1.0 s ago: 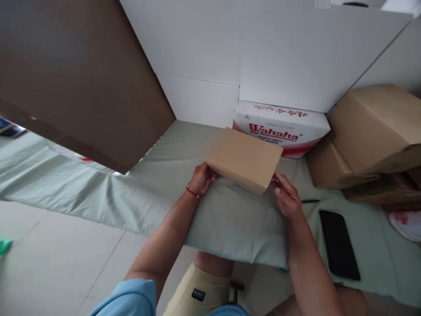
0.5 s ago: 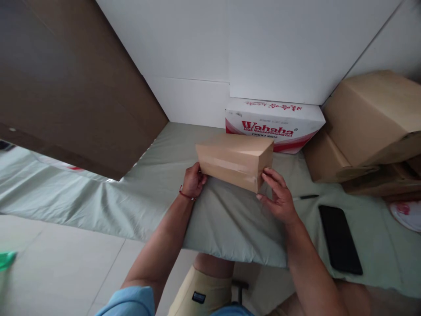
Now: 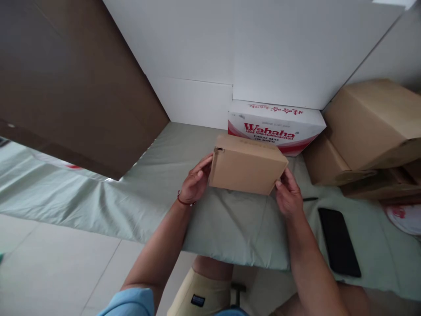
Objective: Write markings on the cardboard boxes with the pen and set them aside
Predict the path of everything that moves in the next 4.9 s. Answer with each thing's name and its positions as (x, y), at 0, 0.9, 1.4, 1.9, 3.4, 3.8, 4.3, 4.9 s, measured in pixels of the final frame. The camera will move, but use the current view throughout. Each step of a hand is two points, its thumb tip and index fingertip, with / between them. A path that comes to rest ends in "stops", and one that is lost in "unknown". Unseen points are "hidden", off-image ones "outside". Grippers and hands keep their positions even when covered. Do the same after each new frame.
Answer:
small taped cardboard box: (248, 165) (257, 161) (249, 165) (242, 159) (246, 170) (247, 182) (242, 222) (244, 225)
black and white pen: (309, 199) (309, 199) (309, 199) (309, 199) (309, 199) (309, 199) (309, 199) (300, 202)
left hand: (201, 172)/(211, 157) (240, 189)/(242, 162) (213, 151)/(216, 161) (207, 159)/(211, 147) (235, 223)/(217, 181) (204, 206)/(208, 187) (202, 210)/(203, 198) (241, 197)/(243, 196)
right hand: (277, 182)/(283, 167) (292, 178)/(291, 168) (279, 188)/(282, 170) unknown

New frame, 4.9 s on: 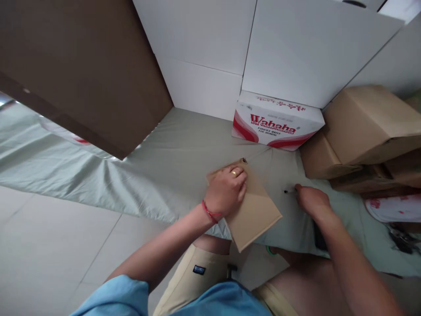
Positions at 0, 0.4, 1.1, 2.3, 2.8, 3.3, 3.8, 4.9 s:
black and white pen: (293, 190) (308, 167) (253, 155) (257, 151) (256, 151) (255, 152) (256, 152) (270, 150)
left hand: (244, 179)/(246, 179) (247, 183)/(253, 175) (242, 180)/(246, 168) stops
right hand: (302, 195)/(296, 188) (297, 164)/(305, 167) (243, 152)/(246, 152) (250, 151)/(251, 155) (250, 151)/(251, 155) (250, 151)/(251, 155) (251, 151)/(252, 157) (264, 147)/(263, 147)

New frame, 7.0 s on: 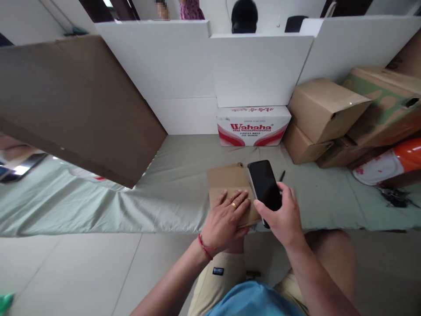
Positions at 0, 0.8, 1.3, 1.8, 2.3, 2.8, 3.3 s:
small taped cardboard box: (232, 194) (227, 193) (232, 195) (234, 194) (217, 191) (209, 194) (169, 164)
black smartphone: (266, 189) (253, 185) (329, 201) stops
left hand: (248, 229)/(251, 201) (247, 226)/(249, 205) (248, 228)/(250, 201) (231, 222)/(219, 198) (201, 217)/(185, 205) (180, 221)/(179, 204) (137, 178)/(155, 177)
right hand: (257, 199)/(273, 184) (245, 196)/(263, 180) (317, 200)/(338, 202) (305, 200)/(305, 194) (233, 241)/(213, 212) (201, 272)/(186, 278) (241, 210)/(232, 215)

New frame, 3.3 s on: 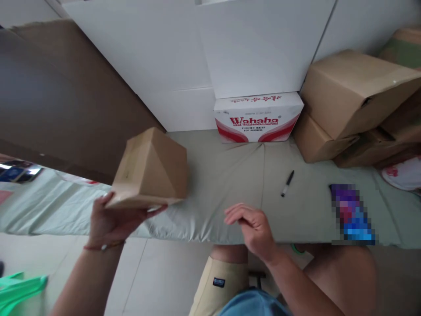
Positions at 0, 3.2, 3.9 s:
small taped cardboard box: (150, 171) (167, 133) (167, 133)
cardboard box with a torn corner hole: (355, 92) (249, 177) (252, 156)
left hand: (120, 186)/(146, 181) (215, 174)/(224, 167) (215, 168)/(225, 164)

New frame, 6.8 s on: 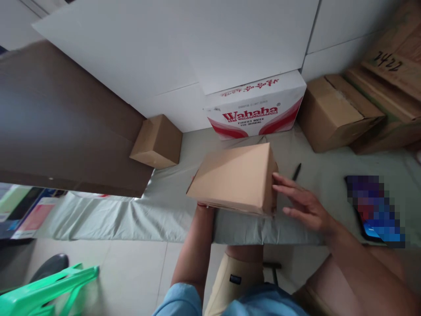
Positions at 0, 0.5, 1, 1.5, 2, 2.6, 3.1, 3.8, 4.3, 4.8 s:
cardboard box with a torn corner hole: (235, 180) (222, 223) (265, 158) (254, 151) (263, 184) (270, 173) (249, 197) (254, 168) (277, 172) (276, 176)
black and white pen: (296, 174) (296, 174) (296, 174) (296, 174) (296, 174) (296, 174) (296, 174) (296, 174) (296, 174) (315, 182)
right hand: (284, 209)/(274, 187) (267, 254)/(248, 255) (299, 180)/(294, 173) (310, 179)/(289, 173) (273, 230)/(270, 212) (308, 196)/(308, 174) (303, 231)/(291, 231) (294, 219)/(281, 207) (313, 178)/(304, 176) unknown

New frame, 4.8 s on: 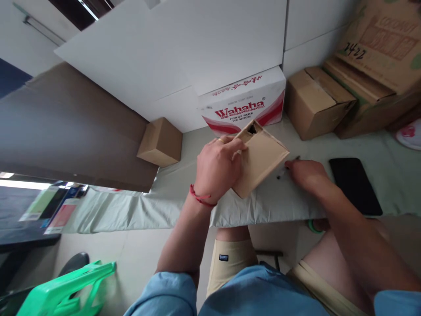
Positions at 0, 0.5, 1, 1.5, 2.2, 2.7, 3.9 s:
cardboard box with a torn corner hole: (257, 158) (238, 153) (234, 169) (256, 240) (249, 247) (244, 245) (246, 236)
black and white pen: (297, 165) (316, 171) (281, 184) outside hidden outside (166, 279)
left hand: (238, 152)/(247, 149) (225, 171)/(222, 155) (220, 191)/(227, 185) (239, 298)/(243, 279) (235, 257)/(246, 247) (234, 255)/(245, 243) (236, 248)/(248, 234)

